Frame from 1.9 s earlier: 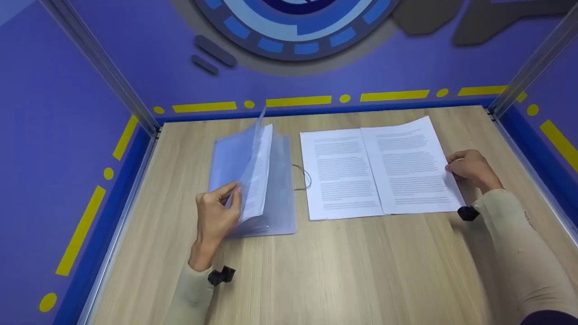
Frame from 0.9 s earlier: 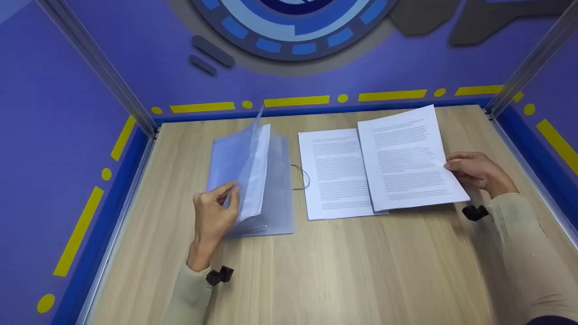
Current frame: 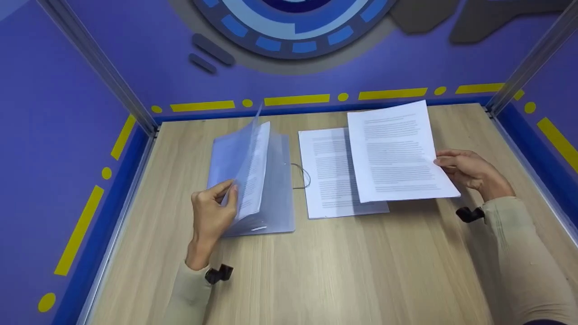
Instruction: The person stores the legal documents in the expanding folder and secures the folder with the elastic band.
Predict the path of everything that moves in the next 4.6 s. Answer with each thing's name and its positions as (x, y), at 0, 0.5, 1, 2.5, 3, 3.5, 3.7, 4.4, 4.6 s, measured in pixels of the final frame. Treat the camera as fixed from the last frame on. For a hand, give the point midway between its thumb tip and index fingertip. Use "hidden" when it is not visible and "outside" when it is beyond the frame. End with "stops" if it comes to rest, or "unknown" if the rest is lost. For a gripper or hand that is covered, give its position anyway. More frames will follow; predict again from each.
white printed document: (397, 153) (388, 150) (374, 151) (324, 157) (313, 163) (303, 165) (298, 164) (290, 164) (287, 164)
right hand: (432, 161) (422, 160) (410, 159) (359, 163) (349, 166) (339, 166) (335, 166) (326, 166) (324, 167)

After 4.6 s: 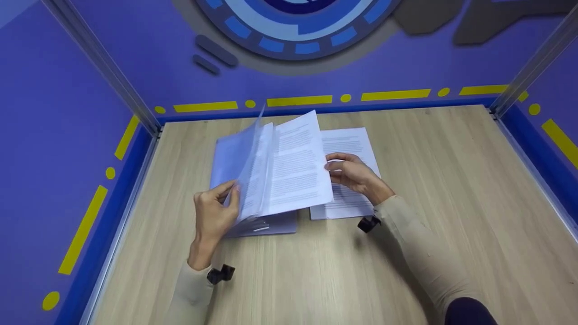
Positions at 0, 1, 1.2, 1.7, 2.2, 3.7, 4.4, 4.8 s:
white printed document: (290, 165) (284, 169) (282, 169) (278, 169) (275, 170) stops
right hand: (327, 168) (304, 172) (301, 171) (292, 171) (286, 172) (279, 175) (293, 170) (306, 166)

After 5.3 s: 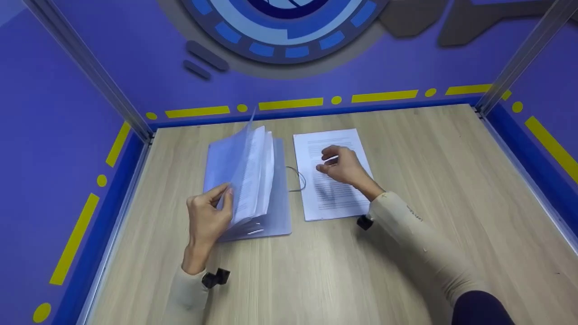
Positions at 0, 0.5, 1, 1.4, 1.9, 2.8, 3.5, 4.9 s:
white printed document: (334, 183) (334, 183) (334, 183) (334, 183) (334, 183) (337, 172) (336, 171) (346, 165)
right hand: (322, 165) (344, 164) (361, 165) (367, 170) (365, 173) (367, 170) (371, 169) (381, 167)

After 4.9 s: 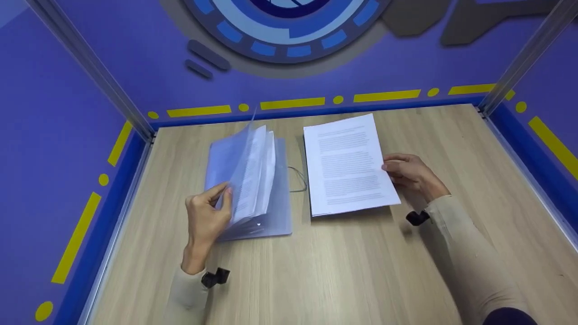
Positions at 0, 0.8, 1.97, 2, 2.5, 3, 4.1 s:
white printed document: (348, 166) (335, 166) (318, 166) (319, 166) (317, 166) (308, 169) (292, 173)
right hand: (383, 167) (371, 165) (355, 166) (354, 166) (353, 166) (344, 167) (324, 169)

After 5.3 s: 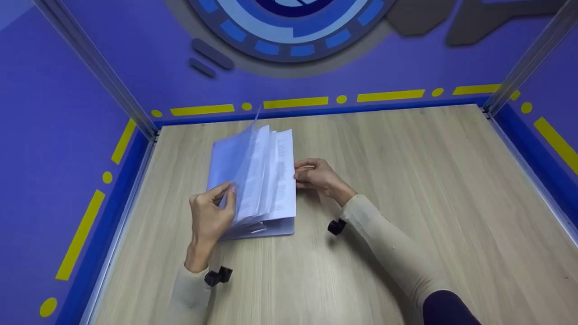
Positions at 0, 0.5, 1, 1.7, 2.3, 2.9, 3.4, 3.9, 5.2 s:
left hand: (237, 189) (237, 189) (238, 189) (241, 190) (252, 193) (265, 199) (275, 203) (277, 203) (274, 209)
right hand: (296, 176) (290, 178) (284, 179) (281, 180) (292, 179) (307, 174) (314, 174) (315, 176) (308, 185)

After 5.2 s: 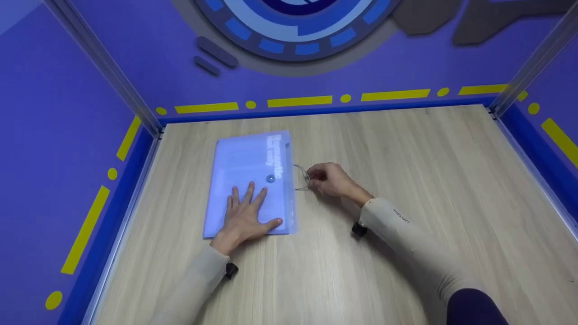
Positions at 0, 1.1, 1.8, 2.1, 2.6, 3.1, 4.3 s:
right hand: (311, 184) (287, 180) (281, 180) (278, 181) stops

